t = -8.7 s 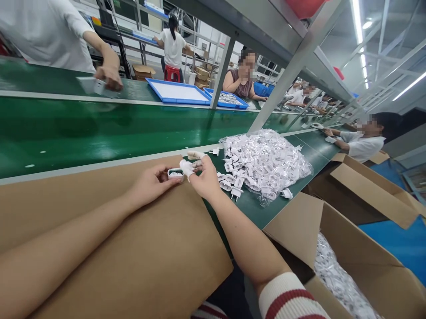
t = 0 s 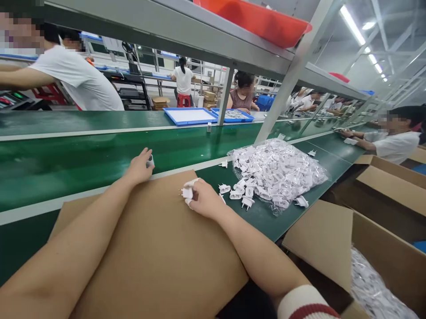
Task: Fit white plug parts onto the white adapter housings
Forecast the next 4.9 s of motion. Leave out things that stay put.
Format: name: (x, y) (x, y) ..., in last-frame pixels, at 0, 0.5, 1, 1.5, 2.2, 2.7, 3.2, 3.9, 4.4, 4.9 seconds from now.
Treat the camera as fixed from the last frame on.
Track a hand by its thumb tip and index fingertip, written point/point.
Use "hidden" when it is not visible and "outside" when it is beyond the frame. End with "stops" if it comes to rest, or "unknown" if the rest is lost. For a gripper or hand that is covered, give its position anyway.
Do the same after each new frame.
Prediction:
white adapter housing: (150, 162) (183, 178) (188, 188) (187, 189) (195, 187) (177, 160) (163, 157) (163, 157) hidden hidden
white two-pin plug part: (187, 192) (198, 181) (192, 186) (191, 185) (192, 184) (170, 159) (147, 151) hidden hidden hidden
white two-pin plug part: hidden hidden hidden hidden hidden (194, 188) (199, 176) (195, 178) stops
left hand: (153, 164)/(153, 153) (188, 181)/(181, 178) (195, 193)/(194, 184) (195, 193)/(195, 184) (193, 192)/(188, 194) (176, 160)/(165, 163) (185, 160)/(179, 154) (194, 175)/(194, 172) (194, 175)/(190, 173) (194, 175)/(190, 175)
right hand: (188, 202)/(182, 189) (192, 181)/(192, 176) (197, 188)/(189, 182) (197, 188)/(188, 181) (198, 188)/(190, 185) (196, 189)/(198, 183) (196, 181)/(194, 171) (194, 182)/(195, 171) stops

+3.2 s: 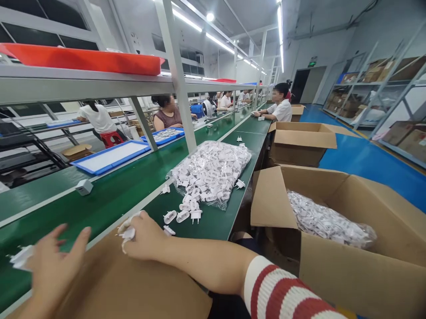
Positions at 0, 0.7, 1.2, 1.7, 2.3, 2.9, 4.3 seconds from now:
left hand: (99, 228)/(92, 224) (119, 238)/(125, 231) (117, 239)/(121, 235) (119, 238)/(123, 237) (123, 236)/(124, 232) (123, 237)/(126, 232) (122, 236)/(124, 236)

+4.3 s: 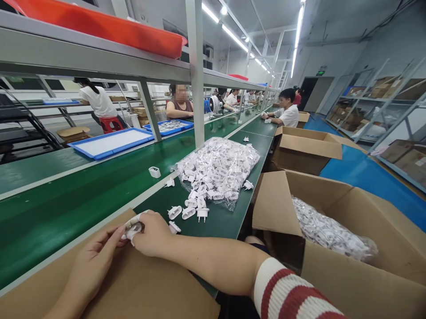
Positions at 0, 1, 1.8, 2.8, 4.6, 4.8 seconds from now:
white adapter housing: (154, 172) (154, 172) (154, 172) (115, 254) hidden outside
white two-pin plug part: (131, 230) (132, 232) (124, 246) (100, 253) hidden outside
white two-pin plug part: (174, 212) (174, 212) (174, 212) (174, 212) (149, 210) (133, 223)
left hand: (125, 227)/(125, 227) (126, 227)/(128, 226) (115, 222)/(106, 212) (135, 248)/(131, 241) unknown
right hand: (130, 240)/(124, 230) (127, 240)/(125, 229) (140, 238)/(133, 233) (131, 235)/(119, 225) (148, 219)/(145, 204) (126, 235)/(128, 215)

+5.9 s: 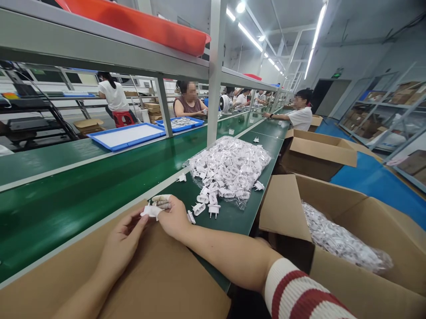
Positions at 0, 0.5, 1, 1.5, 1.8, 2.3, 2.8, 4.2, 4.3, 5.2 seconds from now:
left hand: (148, 215)/(146, 209) (150, 216)/(146, 205) (152, 215)/(147, 207) (154, 215)/(148, 208) (153, 214)/(148, 205) (158, 220)/(153, 219) (158, 219)/(154, 220) (150, 218)/(149, 219) stops
right hand: (143, 211)/(152, 200) (142, 213)/(151, 205) (142, 213)/(151, 204) (146, 210)/(152, 204) (148, 209)/(153, 203) (155, 202)/(158, 198) (152, 207)/(156, 199) (144, 214)/(146, 204) (141, 215)/(146, 204) (145, 215)/(147, 204)

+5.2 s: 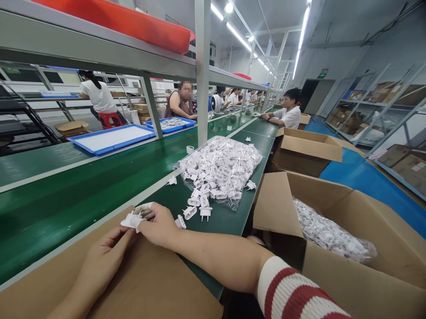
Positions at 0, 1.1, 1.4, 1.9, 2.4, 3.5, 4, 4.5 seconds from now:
white two-pin plug part: (132, 222) (131, 222) (132, 221) (132, 221) (131, 222) (133, 219) (134, 219) (139, 227)
left hand: (137, 228)/(136, 228) (139, 229)/(138, 230) (138, 228)/(138, 229) (137, 228)/(138, 230) (139, 228)/(140, 229) (137, 229)/(136, 229) (136, 229)/(137, 227) (108, 216)/(102, 208)

